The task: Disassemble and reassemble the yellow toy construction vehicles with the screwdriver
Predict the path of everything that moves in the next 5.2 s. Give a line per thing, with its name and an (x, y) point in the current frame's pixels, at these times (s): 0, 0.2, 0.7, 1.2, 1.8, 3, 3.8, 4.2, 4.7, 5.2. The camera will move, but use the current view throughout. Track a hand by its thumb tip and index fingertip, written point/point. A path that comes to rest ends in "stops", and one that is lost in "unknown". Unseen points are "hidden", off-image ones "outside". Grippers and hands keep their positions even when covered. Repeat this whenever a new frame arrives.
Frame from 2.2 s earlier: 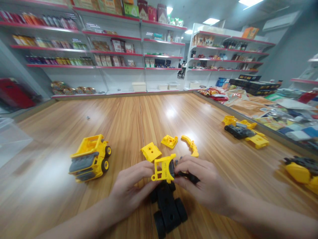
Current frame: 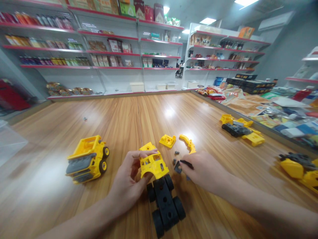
yellow toy truck cab: (154, 165) (155, 167) (158, 175) (156, 181) (155, 178) (151, 172) (156, 176) (157, 180) (157, 180) (156, 178)
small black screwdriver: (187, 164) (190, 161) (191, 164) (189, 170) (183, 180) hidden (182, 171) (177, 178) (181, 175) (173, 177)
gray toy grille plate: (178, 167) (175, 165) (173, 168) (170, 170) (167, 173) (156, 173) (163, 176) (165, 180) (166, 179) (165, 176)
small gray screw: (174, 162) (174, 162) (174, 162) (174, 162) (174, 162) (175, 161) (171, 172) (168, 180) (169, 179) (168, 177)
left hand: (152, 170)/(147, 160) (153, 173)/(149, 160) (156, 182)/(154, 166) (157, 188)/(156, 178) (156, 182)/(155, 177) (151, 175)/(144, 169) (154, 183)/(153, 164) (156, 189)/(158, 166) (156, 187)/(156, 167) (155, 187)/(155, 167)
right hand: (183, 163)/(187, 171) (181, 160)/(185, 171) (178, 163)/(175, 166) (179, 167)/(177, 168) (174, 181)/(172, 178) (180, 158)/(176, 158) (177, 173)/(173, 172) (171, 185)/(172, 182) (169, 198)/(177, 180) (178, 181)/(178, 184)

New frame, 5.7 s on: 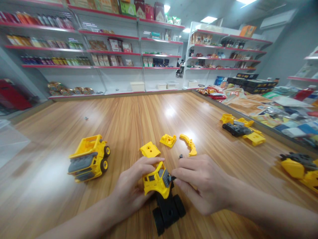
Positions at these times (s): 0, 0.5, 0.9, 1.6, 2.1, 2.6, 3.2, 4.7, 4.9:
left hand: (156, 189)/(156, 176) (156, 190)/(156, 172) (156, 190)/(156, 168) (158, 193)/(159, 169) (157, 187)/(160, 177) (158, 188)/(161, 178) stops
right hand: (180, 182)/(181, 185) (182, 183)/(175, 180) (182, 182)/(172, 176) (183, 181)/(174, 179) (180, 186)/(180, 185) (179, 186)/(181, 186) (179, 185)/(177, 183) (179, 187)/(179, 186) (178, 187)/(181, 188)

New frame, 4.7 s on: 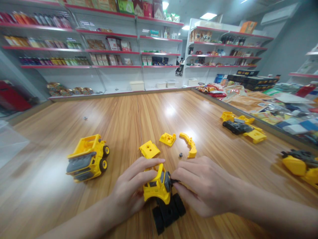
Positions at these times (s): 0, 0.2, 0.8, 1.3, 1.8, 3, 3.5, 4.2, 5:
yellow toy truck cab: (158, 185) (158, 184) (158, 185) (158, 185) (157, 184) (155, 186) (156, 191) (157, 195) (158, 188)
small black screwdriver: (176, 181) (173, 180) (177, 181) (176, 182) (173, 181) (172, 184) (176, 187) (188, 190) (179, 186)
gray toy grille plate: (167, 182) (168, 182) (167, 182) (168, 182) (167, 181) (166, 184) (168, 189) (168, 192) (169, 185)
left hand: (154, 185)/(159, 179) (154, 185)/(159, 179) (155, 186)/(160, 180) (157, 187)/(161, 180) (158, 187)/(161, 179) (158, 188)/(160, 172) (157, 194)/(160, 179) (157, 199)/(162, 182) (160, 198)/(157, 178)
right hand: (179, 185)/(178, 185) (178, 186)/(180, 187) (178, 187)/(177, 185) (178, 187)/(178, 186) (177, 184)/(182, 188) (177, 187)/(182, 190) (177, 193)/(183, 199) (179, 194)/(186, 201) (177, 190)/(181, 195)

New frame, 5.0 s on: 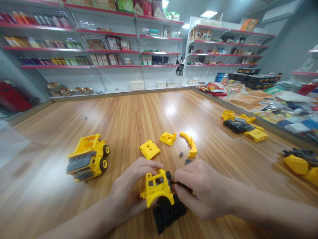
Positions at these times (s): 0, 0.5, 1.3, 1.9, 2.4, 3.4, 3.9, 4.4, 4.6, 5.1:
yellow toy truck cab: (158, 188) (157, 193) (143, 161) (147, 158) (146, 158) (160, 191) (166, 188) (174, 167) (171, 180) (174, 180)
small black screwdriver: (179, 185) (184, 193) (191, 158) (189, 160) (188, 161) (186, 183) (188, 181) (194, 167) (189, 176) (193, 174)
gray toy seat insert: hidden hidden hidden hidden hidden hidden (165, 186) (173, 165) (172, 178) (177, 178)
gray toy grille plate: (169, 185) (169, 190) (153, 157) hidden hidden (171, 182) hidden hidden hidden hidden
left hand: (161, 197)/(157, 177) (164, 199)/(158, 184) (150, 166)/(144, 159) (156, 163)/(151, 153) (154, 163)/(149, 155) (161, 197)/(165, 182) (160, 199)/(163, 161) (165, 230)/(176, 178) (161, 209)/(177, 192) outside/(183, 188)
right hand: (178, 190)/(182, 195) (181, 197)/(183, 201) (184, 158)/(184, 164) (184, 158)/(190, 163) (182, 160)/(186, 163) (172, 212)/(164, 170) (175, 205)/(168, 171) (177, 184)/(180, 158) (178, 196)/(174, 168) (186, 196)/(175, 171)

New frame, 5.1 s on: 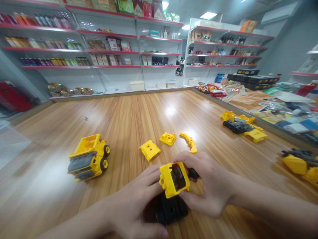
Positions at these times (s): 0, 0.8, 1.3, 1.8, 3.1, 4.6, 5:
yellow toy truck cab: (174, 179) (172, 174) (172, 174) (173, 174) (157, 153) (159, 155) (159, 156)
black wheeled toy chassis: (169, 206) (161, 183) (159, 185) (162, 186) (155, 170) (158, 174) (159, 174)
small black screwdriver: (193, 173) (187, 173) (186, 174) (189, 152) (192, 154) (186, 172) (187, 169)
gray toy seat insert: (177, 177) (172, 173) (172, 173) (172, 172) hidden hidden hidden
left hand: (164, 238)/(183, 188) (166, 195)/(166, 169) (165, 193)/(166, 180) (165, 195)/(167, 181) (158, 179)/(155, 152) (152, 159)/(172, 172) (152, 160)/(171, 169)
right hand: (186, 195)/(175, 171) (179, 186)/(179, 173) (178, 188)/(176, 170) (187, 152)/(183, 151) (187, 152)/(180, 151) (177, 180)/(174, 170) (180, 172)/(175, 169)

